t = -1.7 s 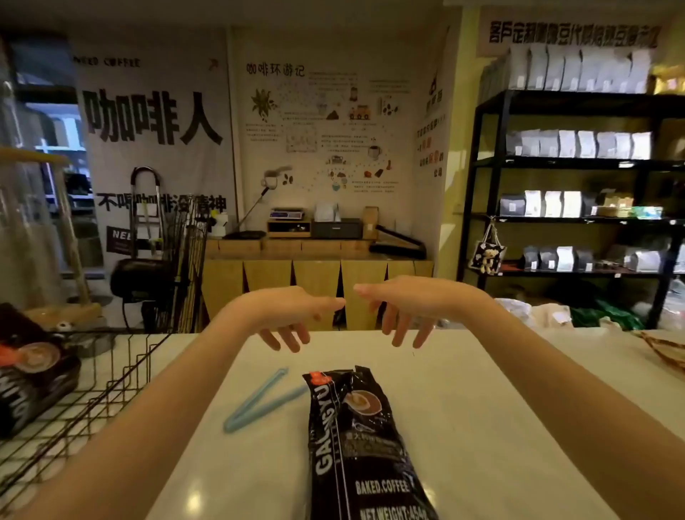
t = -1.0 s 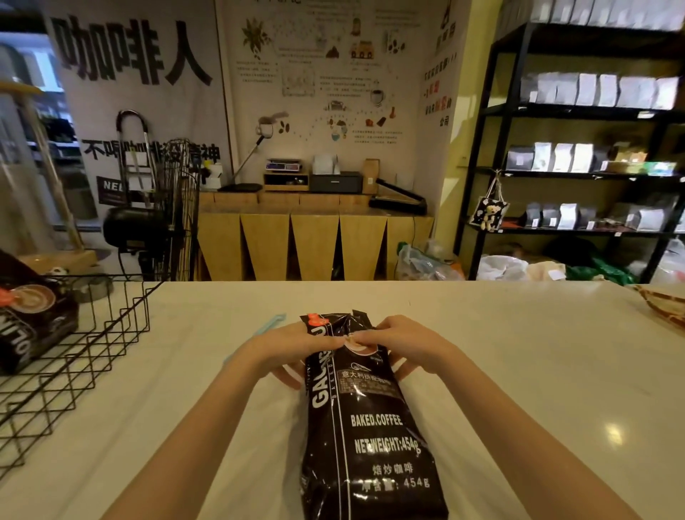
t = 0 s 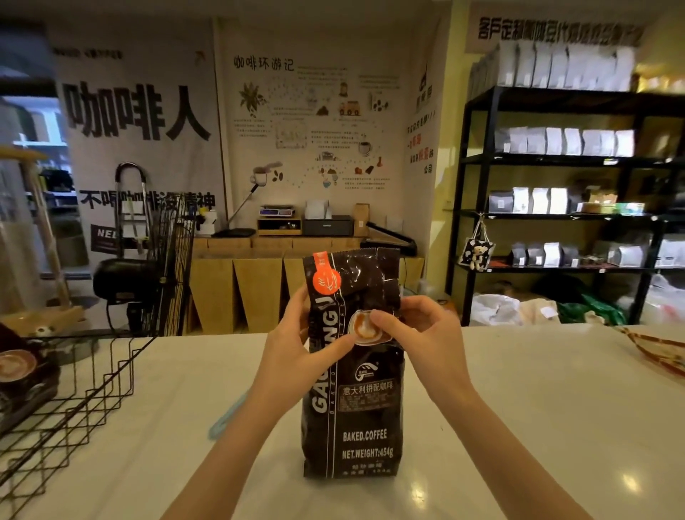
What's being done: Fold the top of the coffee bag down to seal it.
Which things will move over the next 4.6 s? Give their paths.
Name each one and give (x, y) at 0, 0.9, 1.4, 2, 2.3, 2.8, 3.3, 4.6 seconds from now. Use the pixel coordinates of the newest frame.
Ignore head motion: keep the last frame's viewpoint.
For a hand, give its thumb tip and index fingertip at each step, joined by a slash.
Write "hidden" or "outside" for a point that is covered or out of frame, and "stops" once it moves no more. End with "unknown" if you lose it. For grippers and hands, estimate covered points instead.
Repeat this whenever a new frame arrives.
left hand: (361, 337)/(326, 273) (371, 357)/(347, 317) (368, 354)/(355, 325) (358, 346)/(350, 321) (338, 297)/(351, 304) (336, 283)/(318, 271) (410, 248)/(391, 258) (336, 345)/(309, 312)
right hand: (370, 314)/(383, 303) (284, 289)/(322, 288) (306, 253)/(331, 278) (318, 229)/(321, 202) (391, 311)/(386, 295) (374, 332)/(368, 314) (371, 333)/(363, 314) (372, 347)/(380, 322)

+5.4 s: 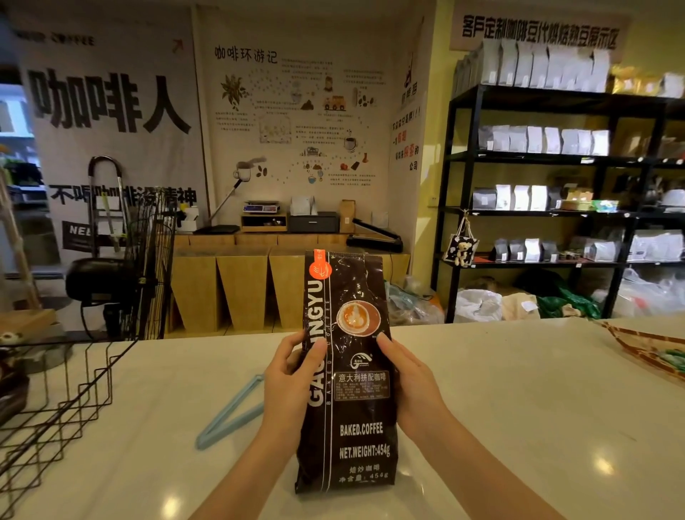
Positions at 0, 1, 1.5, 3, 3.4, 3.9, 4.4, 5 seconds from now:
dark brown coffee bag: (347, 372) (349, 377) (352, 376) (347, 378) (346, 381) (347, 389) stops
left hand: (324, 342)/(319, 329) (332, 350)/(308, 329) (329, 351)/(326, 359) (326, 325)/(321, 322) (342, 291)/(342, 300) (318, 275)/(336, 306) (320, 277)/(340, 311) (316, 321)/(328, 323)
right hand: (372, 341)/(361, 336) (260, 339)/(301, 329) (269, 318)/(300, 312) (376, 329)/(368, 324) (370, 303)/(369, 275) (370, 300)/(386, 238) (365, 314)/(359, 287) (367, 317)/(361, 273)

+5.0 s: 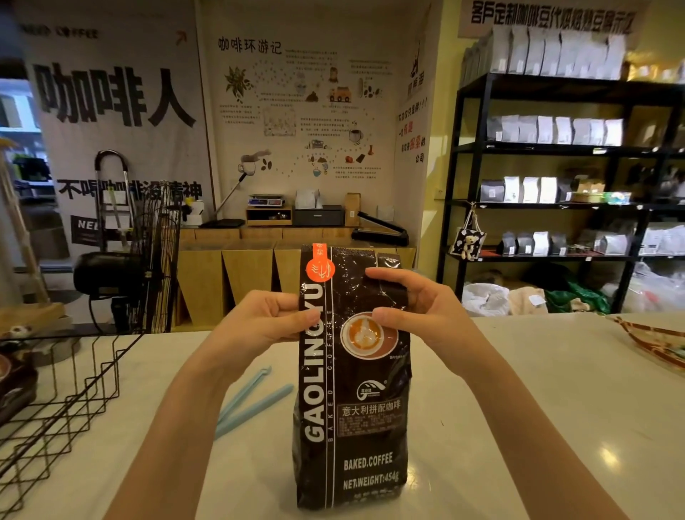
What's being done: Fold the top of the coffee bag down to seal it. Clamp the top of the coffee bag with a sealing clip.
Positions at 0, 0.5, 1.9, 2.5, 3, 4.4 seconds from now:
dark brown coffee bag: (352, 386) (352, 381) (354, 397) stops
left hand: (322, 316)/(334, 318) (330, 314)/(337, 267) (338, 310)/(346, 299) (334, 298)/(345, 302) (333, 302)/(347, 301) (241, 406)/(246, 387)
right hand: (375, 313)/(368, 267) (388, 317)/(382, 278) (391, 312)/(380, 297) (386, 305)/(381, 300) (393, 304)/(377, 299) (376, 306)/(374, 305)

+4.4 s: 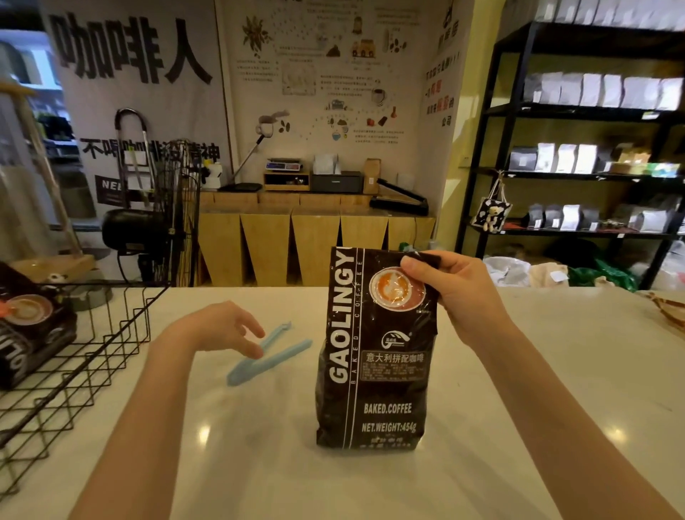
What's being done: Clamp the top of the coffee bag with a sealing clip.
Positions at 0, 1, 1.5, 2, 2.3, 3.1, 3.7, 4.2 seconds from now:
light blue sealing clip: (265, 356) (324, 248) (376, 246) (391, 276) (394, 274) (387, 272) stops
left hand: (263, 355)/(267, 338) (291, 259)/(312, 251) (331, 261)/(338, 241) (360, 271)/(359, 246) (365, 264)/(361, 261) (359, 263)/(357, 256) (350, 258)/(351, 260) (349, 255)/(351, 258)
right hand: (401, 262)/(398, 261) (405, 262)/(402, 263) (405, 264)/(401, 259) (406, 263)/(399, 265) (405, 263)/(398, 264) (431, 241)/(403, 237) (429, 273)/(425, 271) (426, 268)/(423, 269)

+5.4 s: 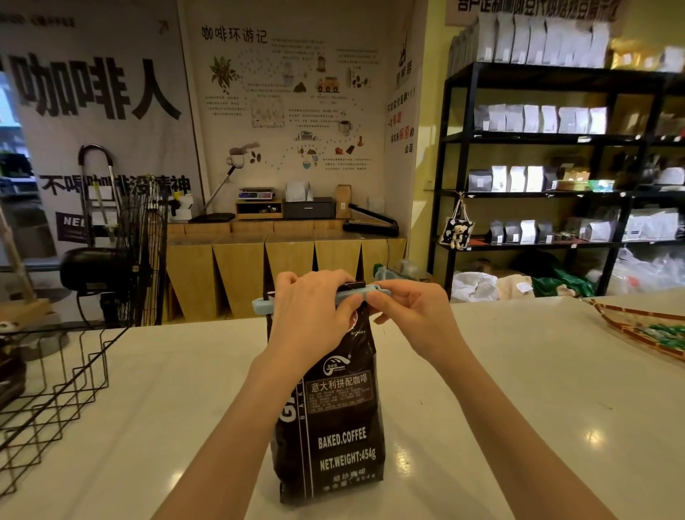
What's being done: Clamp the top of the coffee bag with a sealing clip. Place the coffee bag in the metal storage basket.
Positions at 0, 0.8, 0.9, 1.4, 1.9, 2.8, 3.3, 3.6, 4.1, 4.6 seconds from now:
dark brown coffee bag: (329, 390) (323, 387) (323, 387) (231, 317) outside outside outside outside outside outside
light blue sealing clip: (337, 297) (319, 298) (317, 299) (218, 225) outside outside outside outside outside outside
left hand: (364, 282)/(360, 270) (317, 410)/(304, 358) (317, 406)/(302, 357) (218, 318)/(198, 299) outside outside outside outside outside outside
right hand: (368, 293)/(359, 280) (361, 319)/(359, 299) (355, 357)/(354, 337) (260, 311)/(264, 310) outside outside outside outside outside outside

